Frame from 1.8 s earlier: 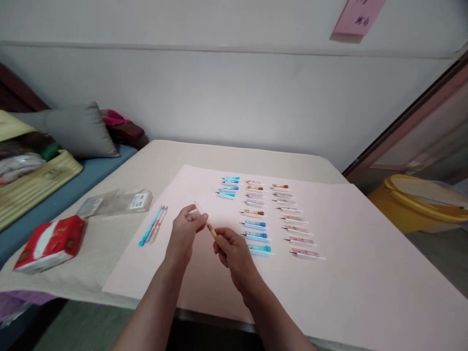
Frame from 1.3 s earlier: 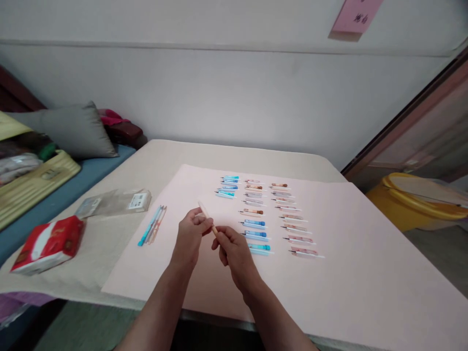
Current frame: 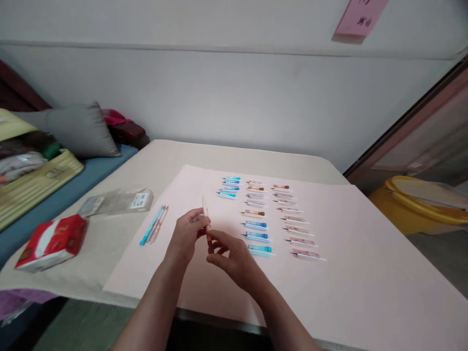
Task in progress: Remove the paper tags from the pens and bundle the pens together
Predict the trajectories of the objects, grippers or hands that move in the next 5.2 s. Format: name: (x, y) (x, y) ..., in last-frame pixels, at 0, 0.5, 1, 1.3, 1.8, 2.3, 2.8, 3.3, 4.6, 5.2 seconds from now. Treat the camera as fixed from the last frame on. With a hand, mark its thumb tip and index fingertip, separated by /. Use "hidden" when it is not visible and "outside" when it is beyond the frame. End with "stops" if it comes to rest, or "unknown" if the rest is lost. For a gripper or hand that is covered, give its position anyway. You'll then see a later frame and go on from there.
peach pen with brown end: (208, 223) (180, 213) (169, 211) (169, 210) (169, 210) (161, 227) stops
pale turquoise pen front section: (227, 197) (227, 197) (227, 197) (227, 197) (227, 197) (227, 197) (227, 197) (227, 197) (210, 224) (208, 221)
left hand: (209, 218)/(209, 210) (177, 216)/(177, 216) (168, 214)/(167, 217) (168, 216)/(166, 219) (169, 215)/(167, 217) (217, 234)/(219, 236) (209, 224)/(212, 229) (198, 209)/(200, 211) (204, 219)/(202, 218) (199, 216)/(198, 216)
right hand: (211, 258)/(204, 235) (218, 243)/(213, 234) (218, 243)/(212, 238) (219, 242)/(213, 240) (220, 242)/(213, 240) (226, 233)/(222, 232) (227, 235)/(223, 235) (238, 200)/(237, 203) (212, 225)/(213, 227) (235, 199)/(235, 196)

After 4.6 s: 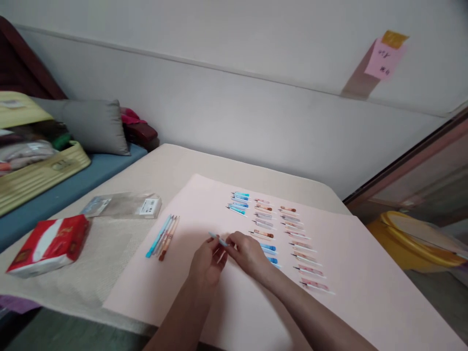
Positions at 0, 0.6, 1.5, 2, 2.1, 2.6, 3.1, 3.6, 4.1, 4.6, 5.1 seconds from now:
pale turquoise pen front section: (219, 240) (218, 237) (215, 233) (217, 233) (219, 234) (213, 233) (219, 233) (215, 231) (220, 233) (224, 237) (226, 239)
white pen refill: (237, 209) (237, 209) (239, 251) (240, 247) (239, 246) (234, 245) (233, 244) (237, 246) (235, 245) (237, 248) (239, 248)
left hand: (219, 237)/(218, 236) (215, 233)/(213, 233) (210, 230)/(208, 230) (214, 230)/(214, 229) (217, 232)/(217, 231) (211, 230)/(211, 230) (218, 230)/(217, 231) (215, 228)/(214, 230) (222, 229)/(220, 232) (230, 232)/(226, 238) (232, 233)/(232, 239)
right hand: (228, 245)/(227, 246) (246, 216)/(245, 213) (258, 263)/(248, 263) (256, 256)/(247, 258) (252, 253)/(245, 258) (247, 250)/(240, 257) (242, 248)/(236, 253) (250, 251)/(245, 258) (245, 249)/(239, 255) (247, 255)/(244, 261) (248, 253)/(248, 258)

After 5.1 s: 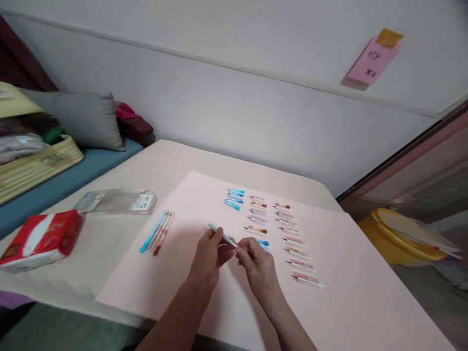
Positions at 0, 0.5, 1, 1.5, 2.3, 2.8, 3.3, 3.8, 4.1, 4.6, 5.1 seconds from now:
pale turquoise pen front section: (220, 234) (204, 228) (201, 225) (195, 224) (220, 234) (232, 238) (234, 237) (229, 237) stops
white pen refill: (232, 243) (221, 236) (219, 234) (212, 230) hidden hidden hidden hidden hidden hidden hidden
turquoise pen rear barrel: (232, 205) (232, 205) (229, 204) (227, 213) (240, 250) (244, 251) (241, 253) (236, 253) stops
left hand: (225, 228)/(225, 234) (208, 225)/(208, 227) (207, 223)/(205, 226) (200, 221)/(199, 223) (218, 226)/(217, 231) (229, 231)/(227, 235) (230, 232)/(230, 234) (229, 233)/(225, 232) (227, 233)/(224, 231) (225, 232)/(221, 228) (224, 230)/(221, 229)
right hand: (240, 247)/(239, 252) (243, 221)/(241, 226) (237, 208)/(236, 208) (232, 217)/(232, 220) (247, 257)/(244, 258) (250, 259)/(248, 264) (247, 260)/(245, 265) (243, 261)/(240, 265) stops

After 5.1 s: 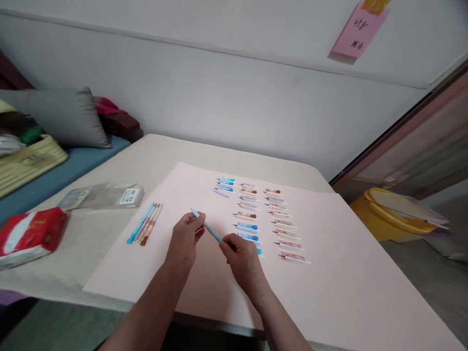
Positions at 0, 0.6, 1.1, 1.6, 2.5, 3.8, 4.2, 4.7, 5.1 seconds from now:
pale turquoise pen front section: (200, 218) (199, 219) (202, 217) (201, 217) (165, 210) (160, 214) stops
turquoise pen rear barrel: (216, 235) (215, 236) (215, 237) (214, 245) hidden (149, 235) stops
pale blue pen front section: (222, 193) (222, 193) (222, 193) (222, 193) (222, 193) (222, 193) (216, 191) (194, 220) (197, 220)
left hand: (204, 215)/(202, 214) (205, 216)/(199, 211) (205, 216)/(199, 206) (203, 215)/(200, 206) (160, 218)/(161, 217) (203, 219)/(201, 220) (197, 218)/(195, 217) stops
right hand: (223, 243)/(221, 247) (223, 244)/(221, 249) (223, 245)/(221, 251) (216, 245)/(217, 251) (214, 241)/(210, 244) (233, 228)/(228, 230) (225, 195)/(223, 195) (203, 224)/(202, 225) (233, 195)/(232, 191)

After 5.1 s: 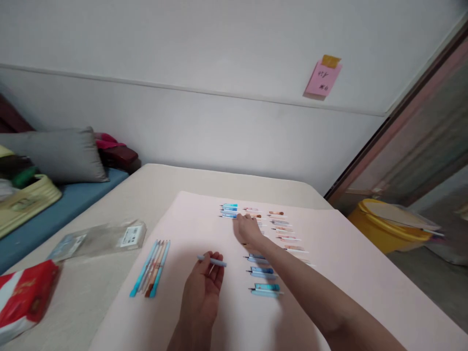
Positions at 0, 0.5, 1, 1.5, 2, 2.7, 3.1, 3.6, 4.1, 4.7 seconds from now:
pale blue pen front section: (213, 261) (210, 259) (206, 257) (207, 257) (206, 258) (210, 260) (212, 262) (216, 264) (219, 263) (200, 255)
white pen refill: (229, 216) (226, 220) (233, 242) (234, 260) (233, 265) (229, 266) (230, 267) (229, 267) (232, 267) (223, 259)
left hand: (211, 255)/(210, 253) (209, 254)/(207, 253) (204, 252)/(204, 251) (201, 250)/(200, 251) (202, 249)/(201, 250) (208, 250)/(206, 251) (212, 252)/(212, 254) (219, 256)/(219, 258) (222, 256)/(223, 261) (204, 250)/(202, 254)
right hand: (241, 223)/(239, 219) (235, 225)/(235, 225) (252, 251)/(247, 255) (263, 268)/(257, 274) (259, 272)/(255, 279) (246, 278)/(243, 283) (244, 275)/(240, 279) (241, 274)/(236, 281) (239, 273)/(238, 278) (235, 221)/(232, 220)

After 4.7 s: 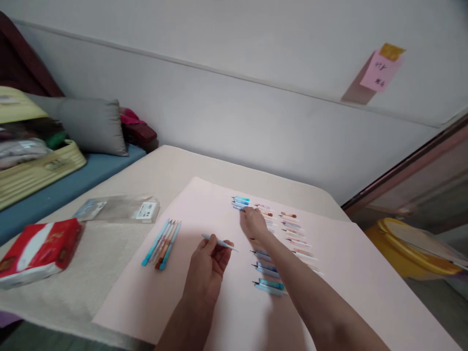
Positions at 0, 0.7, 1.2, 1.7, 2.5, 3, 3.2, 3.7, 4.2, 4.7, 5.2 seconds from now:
pale blue pen front section: (216, 241) (210, 239) (213, 240) (221, 243) (226, 240) (219, 244) (222, 243) (222, 241) stops
blue pen rear barrel: (240, 209) (246, 238) (247, 256) (249, 257) (248, 260) (243, 264) (244, 261) stops
left hand: (218, 236)/(216, 240) (211, 235)/(209, 237) (217, 236)/(216, 239) (226, 239)/(225, 242) (231, 239)/(230, 239) (227, 240)/(224, 239) (227, 241)/(223, 236) (225, 241)/(220, 235) (223, 238)/(220, 234) (225, 238)/(219, 236) (225, 239)/(216, 231)
right hand: (247, 215)/(244, 213) (253, 244)/(248, 243) (259, 261)/(252, 260) (260, 262)/(252, 262) (258, 266)/(252, 271) stops

